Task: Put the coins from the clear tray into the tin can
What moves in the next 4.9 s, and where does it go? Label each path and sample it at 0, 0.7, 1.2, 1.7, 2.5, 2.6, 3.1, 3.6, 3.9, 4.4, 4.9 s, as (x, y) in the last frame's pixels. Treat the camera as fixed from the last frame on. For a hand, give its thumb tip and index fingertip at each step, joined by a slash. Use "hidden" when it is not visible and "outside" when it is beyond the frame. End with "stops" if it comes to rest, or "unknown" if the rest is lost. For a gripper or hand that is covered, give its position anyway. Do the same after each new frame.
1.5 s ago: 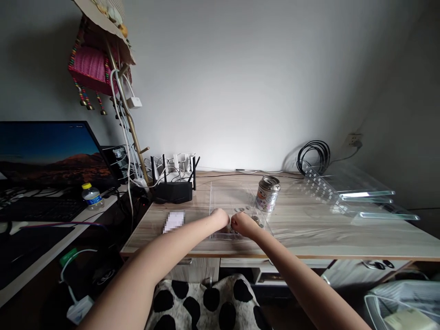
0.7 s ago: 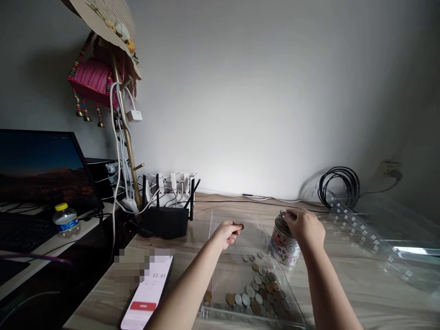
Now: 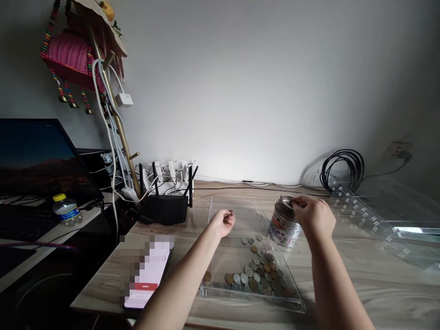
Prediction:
handful of coins: (229, 218) (235, 221) (228, 214) (232, 218) (238, 223) (237, 224) (234, 224) (237, 225) (236, 224) (236, 224) (238, 228)
left hand: (231, 213)/(230, 211) (238, 216)/(241, 214) (227, 209)/(229, 208) (233, 213)/(234, 210) (242, 217)/(243, 217) (241, 216)/(243, 217) (240, 219)/(242, 219) (242, 216)/(245, 221) (238, 217)/(245, 220) (242, 209)/(246, 221) (244, 211)/(251, 222)
right hand: (290, 203)/(289, 201) (242, 216)/(237, 216) (239, 231)/(236, 228) (281, 199)/(282, 199) (243, 217)/(239, 217) (253, 211)/(250, 209) (294, 202)/(293, 199) (251, 213)/(250, 214) (293, 203)/(295, 202) (245, 219)/(241, 218) (250, 214)/(246, 214)

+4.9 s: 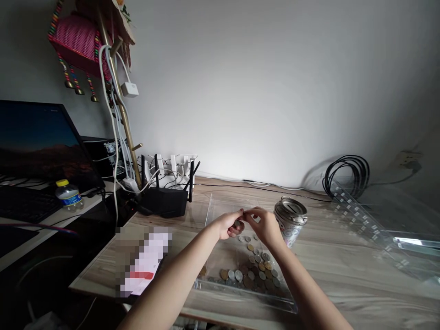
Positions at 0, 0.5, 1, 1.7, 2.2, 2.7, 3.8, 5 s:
handful of coins: (236, 225) (231, 217) (236, 226) (237, 225) (237, 224) (228, 218) (235, 222) (234, 221)
left hand: (244, 209)/(250, 221) (232, 214)/(235, 208) (242, 220)/(246, 216) (241, 216)/(241, 207) (245, 212)/(250, 207) (232, 216)/(236, 211) (236, 209)/(240, 215) (233, 208)/(242, 212)
right hand: (250, 213)/(246, 213) (293, 204)/(294, 203) (256, 212)/(251, 211) (259, 211)/(254, 206) (244, 219)/(243, 217) (296, 204)/(299, 207) (241, 223)/(238, 227) (294, 206)/(295, 206)

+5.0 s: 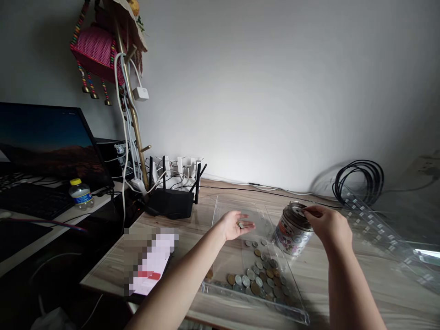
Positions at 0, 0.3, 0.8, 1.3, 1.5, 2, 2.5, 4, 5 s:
left hand: (240, 211)/(249, 216) (240, 212)/(248, 215) (239, 212)/(246, 213) (234, 206)/(246, 212) (233, 202)/(249, 211) (239, 211)/(247, 214) (233, 200)/(252, 207) (251, 262)/(252, 257) (245, 303)/(246, 294)
right hand: (304, 211)/(305, 211) (304, 212)/(309, 213) (299, 209)/(299, 209) (279, 205)/(278, 203) (244, 227)/(238, 225) (306, 211)/(306, 211) (244, 227)/(237, 224) (278, 293)/(272, 288) (279, 300)/(271, 299)

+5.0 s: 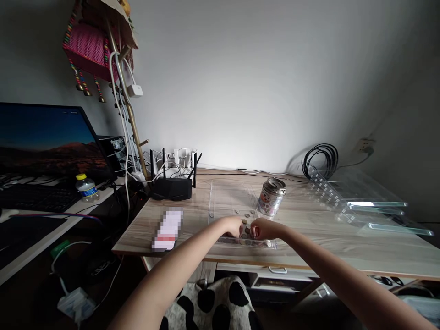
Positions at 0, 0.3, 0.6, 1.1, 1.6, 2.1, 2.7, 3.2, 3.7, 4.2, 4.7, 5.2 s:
handful of coins: hidden hidden (238, 217) (226, 213) (225, 215) (228, 217) (226, 214) (229, 211) (231, 196) (234, 201) (228, 197) (228, 198)
left hand: (238, 244)/(239, 239) (236, 243)/(239, 239) (241, 214)/(243, 213) (229, 206)/(230, 205) (229, 207)/(229, 206) (231, 208)/(231, 209) (227, 207)/(229, 206) (230, 205)/(234, 202) (234, 191)/(237, 190) (238, 191)/(242, 191) (230, 192)/(232, 192) (230, 192)/(232, 192)
right hand: (260, 238)/(255, 240) (259, 241)/(252, 240) (242, 217)/(241, 218) (263, 231)/(257, 224) (263, 233)/(257, 226) (265, 238)/(260, 237) (269, 237)/(263, 237) (237, 195)/(236, 196) (277, 182)/(276, 181) (241, 189)/(239, 193) (278, 181)/(280, 181) (275, 180)/(276, 179)

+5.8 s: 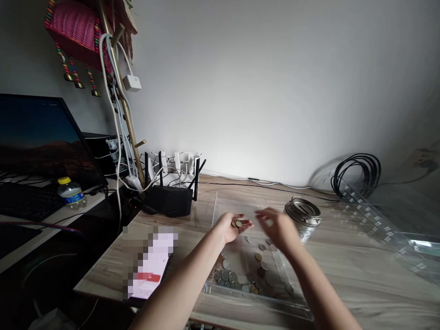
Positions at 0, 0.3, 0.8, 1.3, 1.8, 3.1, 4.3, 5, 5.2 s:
handful of coins: (237, 223) (239, 224) (239, 222) (244, 229) (250, 235) (243, 225) (242, 221) (238, 225) (238, 224)
left hand: (240, 214)/(243, 213) (244, 218)/(245, 216) (243, 220)/(247, 216) (255, 223)/(255, 225) (260, 226)/(262, 233) (253, 217)/(249, 222) (252, 215)/(250, 220) (241, 223)/(247, 215) (241, 220)/(242, 213)
right hand: (263, 216)/(258, 211) (246, 228)/(239, 226) (302, 203)/(301, 201) (269, 211)/(264, 208) (261, 223)/(258, 225) (251, 218)/(246, 216) (267, 212)/(262, 208) (309, 207)/(310, 205) (308, 206)/(308, 204)

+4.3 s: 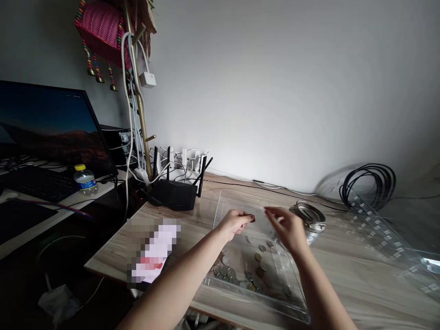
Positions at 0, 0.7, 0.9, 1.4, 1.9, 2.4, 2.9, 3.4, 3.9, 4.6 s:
left hand: (255, 215)/(252, 220) (244, 222)/(249, 215) (243, 220)/(245, 213) (241, 206)/(250, 215) (241, 208)/(251, 214) (231, 198)/(248, 206) (240, 199)/(254, 206) (251, 232)/(251, 229) (254, 243)/(251, 239) (258, 263)/(262, 256)
right hand: (270, 213)/(266, 209) (314, 212)/(315, 211) (313, 211)/(313, 209) (248, 225)/(241, 222) (310, 211)/(312, 210) (247, 225)/(242, 220) (297, 207)/(296, 207) (296, 215)/(292, 212) (274, 243)/(269, 241) (273, 255)/(267, 246)

